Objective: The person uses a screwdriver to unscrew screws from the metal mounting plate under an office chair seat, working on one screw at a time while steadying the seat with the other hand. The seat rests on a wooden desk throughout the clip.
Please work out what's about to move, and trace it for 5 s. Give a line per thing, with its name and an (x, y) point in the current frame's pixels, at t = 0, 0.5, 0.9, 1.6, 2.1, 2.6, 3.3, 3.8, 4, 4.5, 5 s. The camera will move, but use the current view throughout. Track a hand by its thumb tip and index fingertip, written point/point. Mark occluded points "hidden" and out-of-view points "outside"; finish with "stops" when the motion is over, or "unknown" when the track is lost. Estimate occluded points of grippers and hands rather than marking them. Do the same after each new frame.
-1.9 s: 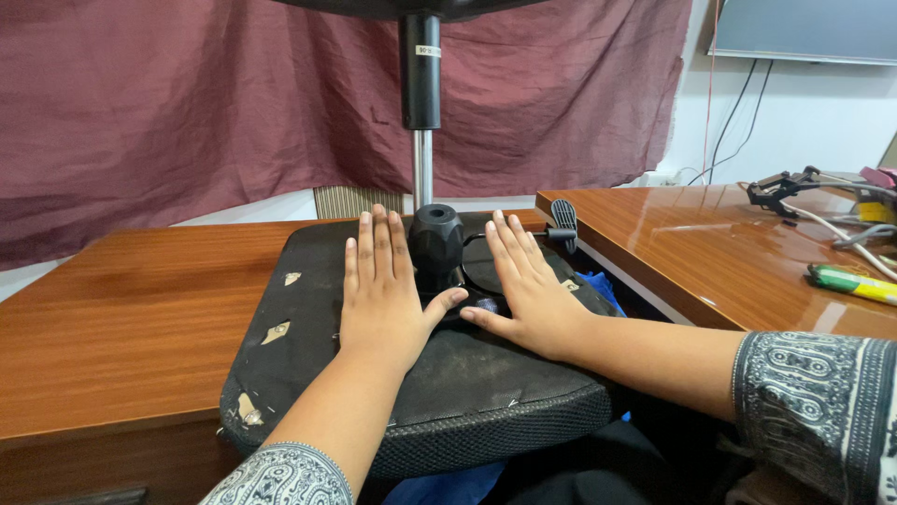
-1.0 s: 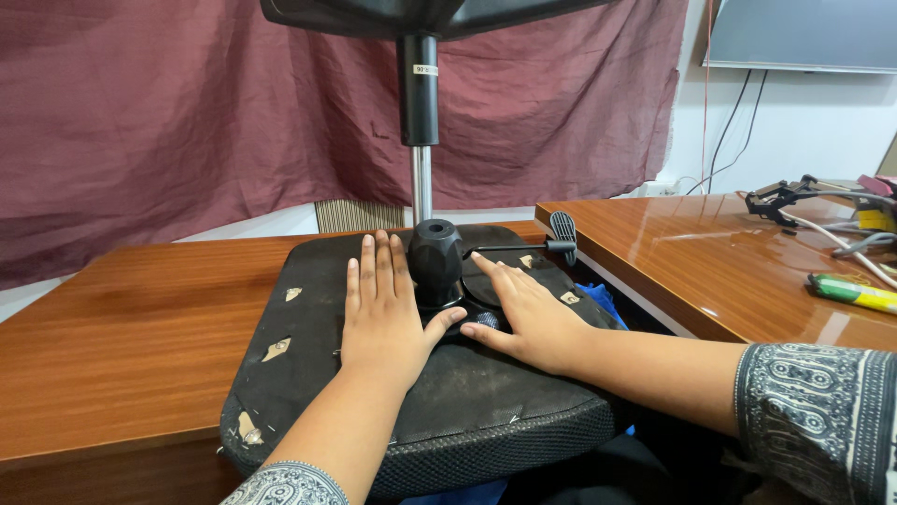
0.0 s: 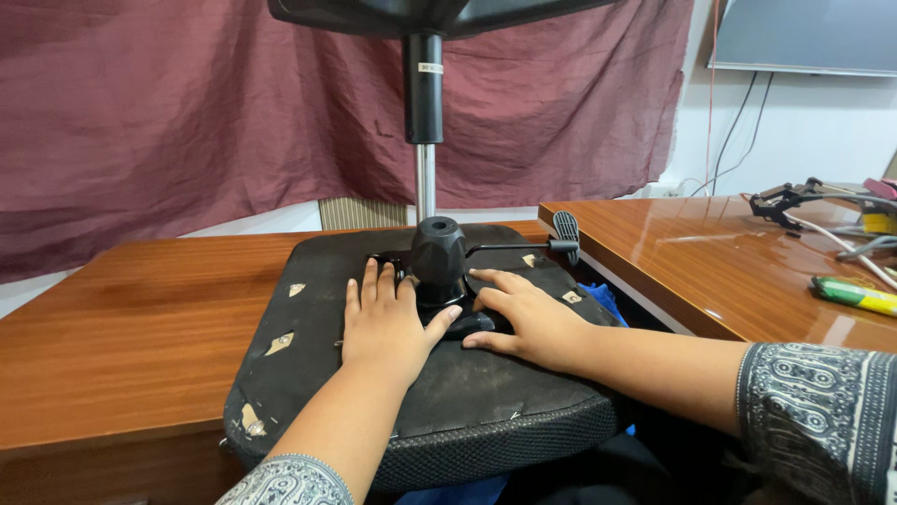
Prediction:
black-handled screwdriver: (465, 324) (469, 243) (501, 203) (502, 222) (502, 229) (510, 233) (515, 235) (514, 233) (516, 234) (509, 234) (509, 235)
left hand: (459, 311)/(404, 273) (435, 298)/(415, 293) (490, 310)/(468, 289) (507, 309)/(492, 297) (500, 305)/(492, 299) (503, 311)/(494, 299) (503, 310)/(496, 300) (504, 308)/(497, 301) (515, 313)/(497, 299) stops
right hand: (470, 348)/(478, 314) (489, 233)/(486, 218) (511, 170)/(512, 124) (500, 196)/(495, 146) (500, 180)/(497, 155) (512, 168)/(510, 153) (505, 176)/(530, 161) (514, 170)/(521, 159) (517, 170)/(520, 155) (509, 173)/(508, 153) (510, 173)/(510, 154)

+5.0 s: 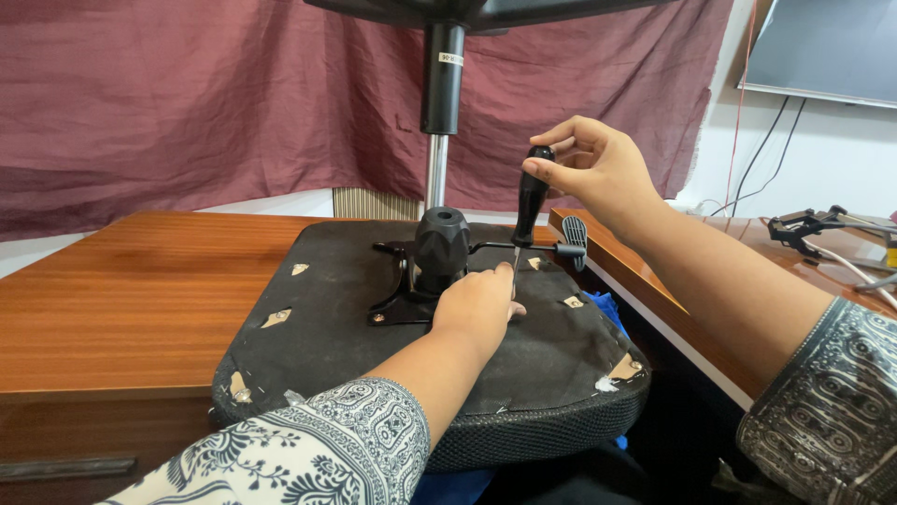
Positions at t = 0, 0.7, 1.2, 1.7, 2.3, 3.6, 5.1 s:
left hand: (520, 307)/(500, 292) (518, 309)/(500, 290) (511, 281)/(500, 290) (509, 279)/(501, 291) (505, 283)/(499, 301) (512, 112)/(521, 139) (533, 149)/(529, 189)

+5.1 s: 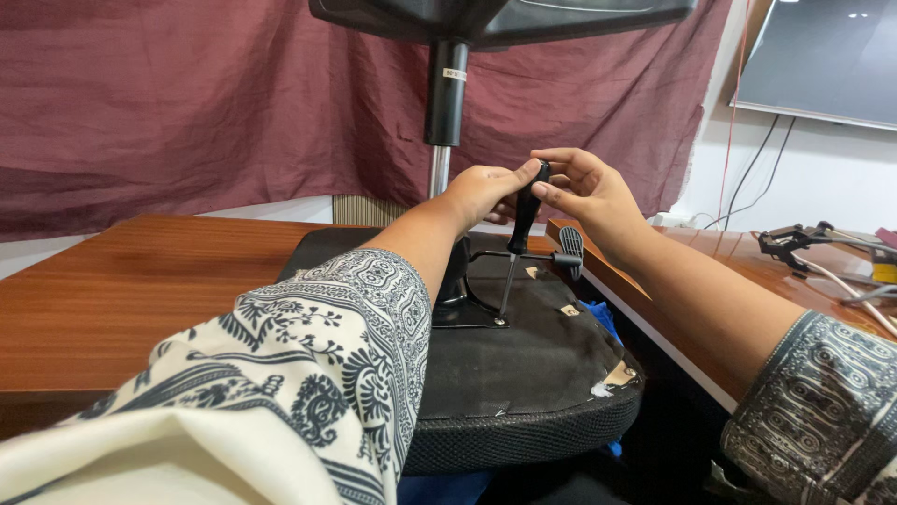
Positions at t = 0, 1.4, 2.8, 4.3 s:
black-handled screwdriver: (520, 238) (521, 239) (551, 254) (530, 242)
small silver screw: (500, 321) (501, 322) (524, 344) (513, 326)
left hand: (534, 162)/(530, 200) (530, 167)/(529, 194) outside (560, 138)/(568, 152)
right hand: (538, 190)/(533, 159) (534, 206)/(534, 159) (559, 217)/(559, 174) (553, 180)/(544, 167)

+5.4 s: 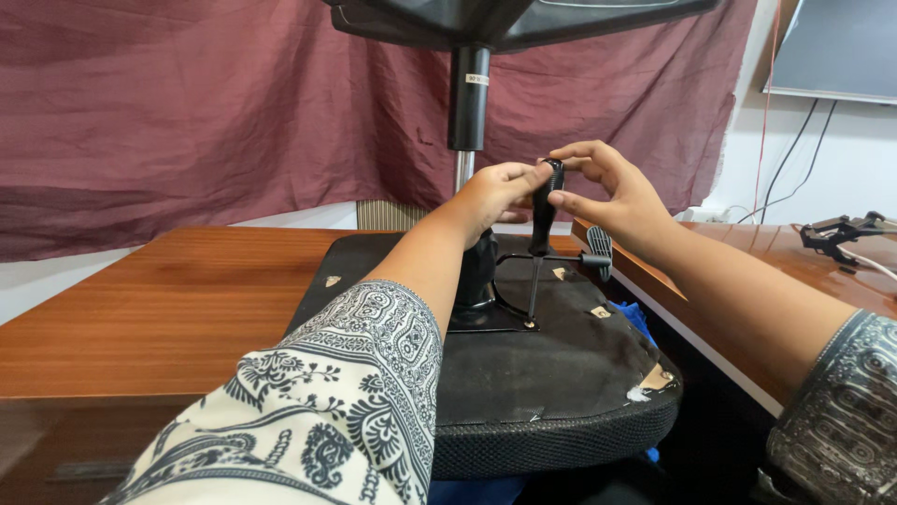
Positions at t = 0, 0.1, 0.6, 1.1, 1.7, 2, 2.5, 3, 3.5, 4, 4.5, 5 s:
left hand: (547, 165)/(552, 183) (547, 178)/(539, 182) (548, 173)/(554, 195) (544, 122)/(569, 197) (563, 176)/(569, 194) (557, 163)/(565, 188) (553, 156)/(566, 197) (560, 165)/(566, 199) (547, 154)/(568, 198) (561, 180)/(554, 195) (555, 172)/(556, 193) (543, 160)/(561, 191)
right hand: (555, 205)/(555, 159) (553, 206)/(557, 159) (568, 159)/(563, 156) (564, 166)/(553, 158) (566, 159)/(556, 152) (578, 163)/(564, 158) (584, 156)/(565, 154) (582, 156)/(559, 154) (579, 153)/(561, 153) (580, 158)/(575, 156) (574, 167)/(566, 155) (572, 165)/(562, 150)

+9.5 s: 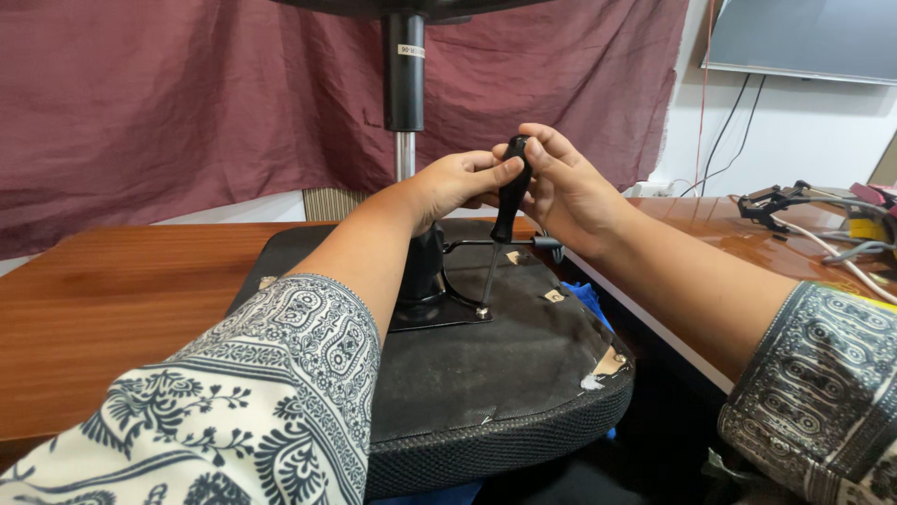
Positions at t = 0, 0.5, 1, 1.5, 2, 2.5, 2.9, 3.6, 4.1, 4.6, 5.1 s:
black-handled screwdriver: (505, 223) (501, 222) (495, 224) (497, 223) (495, 221) (499, 223) (499, 222) (498, 221) (497, 219) (488, 215) (465, 198)
small silver screw: (482, 311) (481, 312) (478, 313) (475, 313) (478, 313) (479, 313) (479, 312) (480, 311) (478, 311) (482, 308) (483, 293)
left hand: (518, 160)/(525, 181) (519, 175)/(523, 178) (517, 168)/(524, 186) (514, 178)/(517, 179) (502, 149)/(516, 183) (509, 167)/(512, 176) (508, 159)/(511, 177) (502, 150)/(519, 183) (506, 158)/(514, 171) (497, 156)/(498, 166) (456, 129)/(465, 150)
right hand: (538, 139)/(524, 128) (528, 137)/(514, 131) (511, 143)/(499, 135) (512, 147)/(508, 135) (520, 141)/(510, 122) (523, 142)/(516, 134) (524, 142)/(515, 132) (523, 140)/(517, 131) (519, 143)/(514, 129) (516, 195)/(510, 149) (479, 317)/(485, 299)

